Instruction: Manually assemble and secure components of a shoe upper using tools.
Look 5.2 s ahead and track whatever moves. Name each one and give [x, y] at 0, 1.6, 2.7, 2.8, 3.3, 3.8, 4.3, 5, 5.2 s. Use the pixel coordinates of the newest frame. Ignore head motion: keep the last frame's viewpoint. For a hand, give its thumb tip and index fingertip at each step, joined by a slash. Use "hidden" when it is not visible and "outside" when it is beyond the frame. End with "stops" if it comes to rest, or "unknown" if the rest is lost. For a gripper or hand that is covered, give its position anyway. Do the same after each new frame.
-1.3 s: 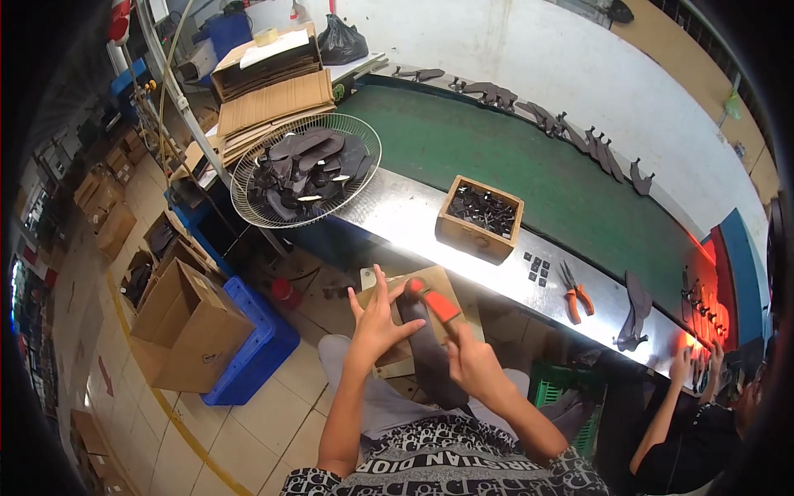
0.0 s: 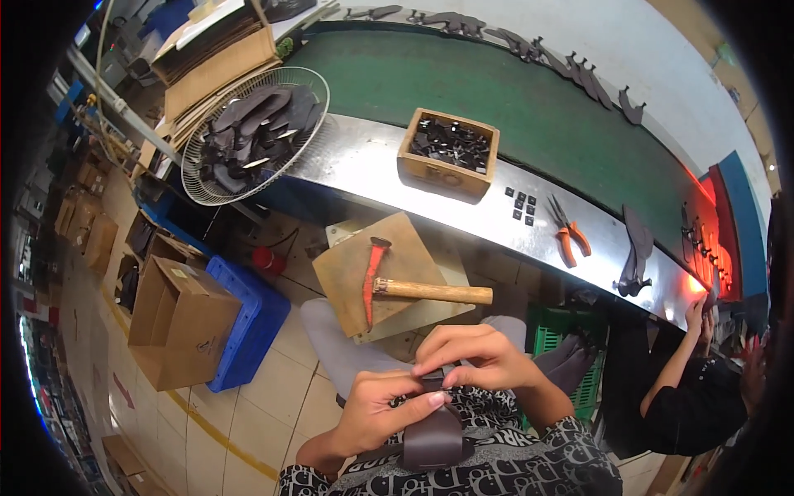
red-headed hammer with wooden handle: [395, 288] [395, 288] [529, 303] [544, 306] [528, 304] [579, 261] [539, 278] [387, 219] [380, 235]
dark high-heel shoe sole: [433, 424] [259, 113] hidden hidden hidden hidden hidden hidden hidden
dark high-heel shoe sole: [638, 242] [678, 231] [436, 303] [460, 311] [460, 311] [460, 311] [460, 311] [408, 310] [410, 313]
small black heel tip: hidden hidden hidden hidden hidden [491, 264] [457, 321] [371, 246] [368, 253]
left hand: [438, 398]/[444, 394] [315, 163]/[278, 125] [356, 211]/[328, 193] [360, 184]/[354, 165] [400, 141]/[398, 136] [489, 264]/[485, 253] [444, 320]/[439, 303] [382, 253]/[371, 239] [382, 257]/[374, 241]
right hand: [445, 386]/[422, 371] [680, 256]/[689, 241] [506, 313]/[512, 312] [514, 314]/[515, 314] [506, 316]/[506, 305] [527, 285]/[524, 258] [464, 335]/[465, 315] [390, 247]/[387, 231] [394, 255]/[392, 243]

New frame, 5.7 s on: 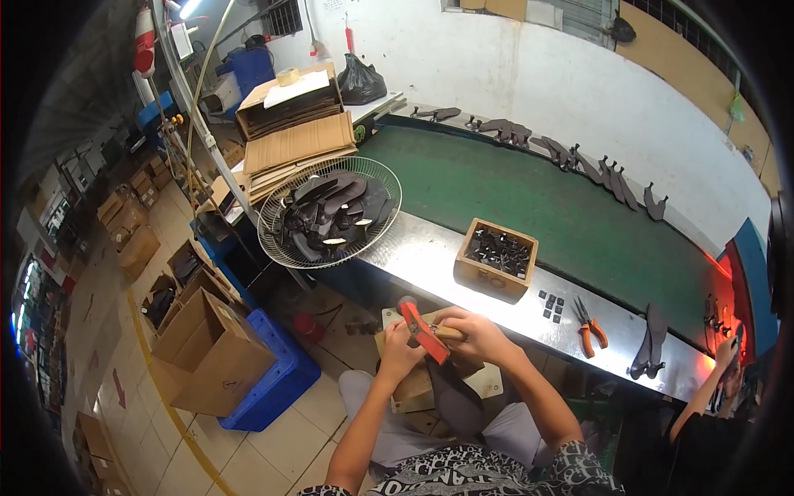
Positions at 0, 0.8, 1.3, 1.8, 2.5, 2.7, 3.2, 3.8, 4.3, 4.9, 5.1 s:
red-headed hammer with wooden handle: [429, 332] [449, 337] [482, 321] [515, 339] [445, 355] [450, 358] [450, 358] [450, 358] [450, 358] [444, 349] [464, 357]
dark high-heel shoe sole: [450, 389] [451, 389] [449, 387] [450, 384] [456, 450] [461, 456] [496, 466] [422, 395] [358, 195] hidden hidden
dark high-heel shoe sole: [658, 335] [658, 335] [658, 335] [658, 335] [658, 335] [658, 335] [658, 335] [658, 335] [674, 348] [437, 395] [426, 385]
small black heel tip: hidden hidden [432, 331] [431, 334] [453, 404] [459, 415] [494, 436] hidden hidden hidden hidden
left hand: [431, 341]/[426, 328] [432, 339]/[429, 327] [438, 347]/[414, 305] [441, 355]/[398, 303] [456, 423]/[452, 423] [464, 433]/[456, 437] [489, 457]/[500, 458] [400, 319]/[412, 325] [353, 224]/[330, 201] [442, 354]/[435, 332] [414, 329]/[418, 321]
right hand: [445, 341]/[437, 328] [466, 368]/[463, 338] [490, 361]/[491, 327] [496, 380]/[496, 343] [467, 367]/[454, 347] [459, 399]/[447, 376] [515, 423]/[477, 440] [556, 367]/[548, 354] [686, 373]/[688, 366] [465, 366]/[477, 333] [494, 372]/[503, 362]

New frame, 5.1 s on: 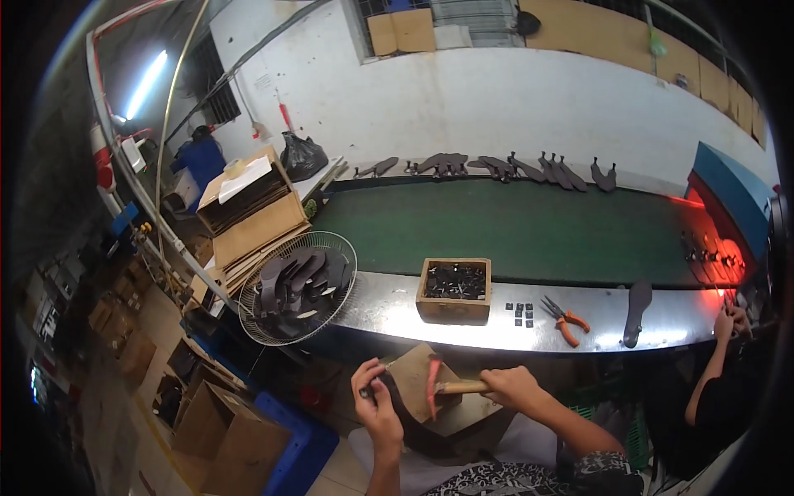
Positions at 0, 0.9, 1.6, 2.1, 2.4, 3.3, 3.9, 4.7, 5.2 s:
red-headed hammer with wooden handle: [449, 388] [558, 359] [519, 369] [501, 374] [489, 357] [417, 333] [407, 361] [428, 358] [416, 376]
dark high-heel shoe sole: [409, 422] [407, 393] [407, 393] [407, 393] [407, 393] [422, 415] [432, 421] stops
small black heel tip: hidden hidden [454, 396] [442, 425] [436, 409] [399, 366] [407, 375] stops
left hand: [381, 376]/[385, 368] [421, 285]/[421, 283] [439, 402]/[445, 391] [437, 432]/[429, 418] [426, 418]/[435, 407] [404, 372]/[398, 363] [412, 381]/[403, 371] [417, 378]/[415, 369] [413, 383]/[413, 371]
right hand: [482, 393]/[488, 382] [541, 381]/[538, 392] [475, 419]/[466, 392] [449, 437]/[444, 416] [445, 415]/[439, 399] [413, 374]/[409, 362] [416, 375]/[414, 371] [447, 391]/[442, 360] [435, 405]/[427, 377]

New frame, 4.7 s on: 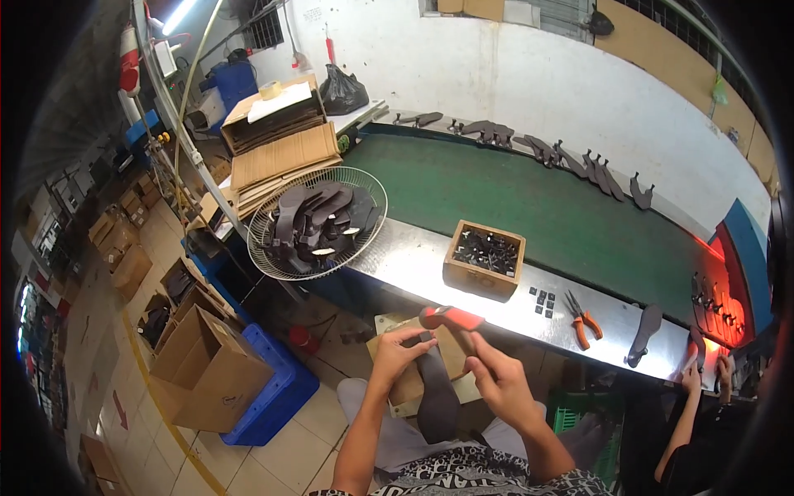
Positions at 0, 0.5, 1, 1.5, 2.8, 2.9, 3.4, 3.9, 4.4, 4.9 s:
red-headed hammer with wooden handle: [458, 324] [440, 341] [538, 355] [444, 348] [436, 358] stops
orange-handled pliers: [581, 319] [581, 319] [581, 319] [581, 319] [576, 314] [591, 312] [534, 418] [528, 425] [528, 428] [525, 433]
dark high-heel shoe sole: [435, 389] [436, 392] [435, 391] [437, 393] [465, 460] [477, 463] [483, 468] [481, 475] stops
small black heel tip: [424, 336] [424, 335] [425, 334] hidden [471, 413] [479, 415] [488, 420] [487, 426] [485, 430] [480, 427]
left hand: [432, 342]/[431, 332] [426, 346]/[427, 334] [437, 362]/[398, 308] [434, 359]/[405, 311] [474, 425]/[483, 429] [482, 425]/[488, 430] [493, 437]/[496, 438] [490, 442]/[494, 443] [488, 446]/[493, 447] [487, 438]/[496, 450]
right hand: [470, 363]/[472, 329] [453, 375]/[452, 344] [493, 392]/[496, 368] [466, 382]/[467, 352] [573, 322]/[580, 316] [580, 324]/[575, 322] [552, 438]/[548, 432] [552, 441]/[536, 432] [557, 440]/[539, 436] [546, 449]/[545, 440]

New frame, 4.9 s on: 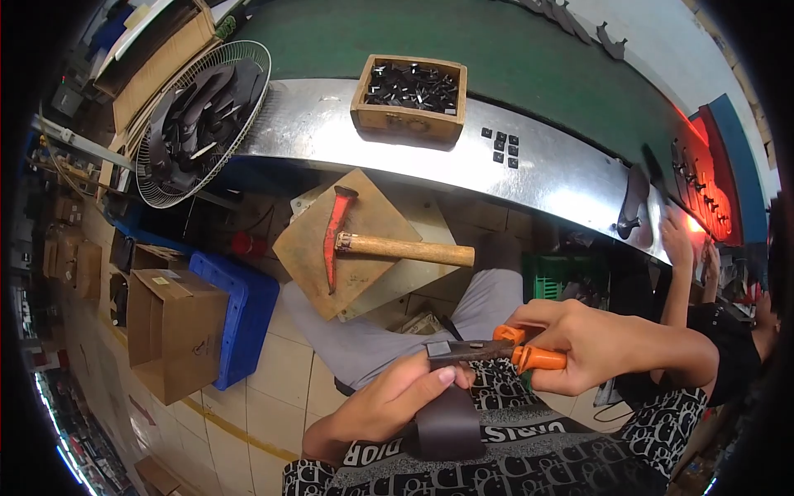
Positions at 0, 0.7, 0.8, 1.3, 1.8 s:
dark high-heel shoe sole: [447, 417] [443, 425] [444, 426] [444, 433] [439, 440]
small black heel tip: [438, 350] [439, 361] [440, 362] [442, 368] [433, 376]
left hand: [448, 371]/[465, 378] [448, 385]/[466, 400] [450, 385]/[466, 400] [450, 391]/[466, 403] [447, 400]/[457, 411]
right hand: [534, 380]/[531, 362] [554, 372]/[536, 357] [551, 371]/[535, 356] [550, 378]/[543, 359] [540, 389]/[541, 374]

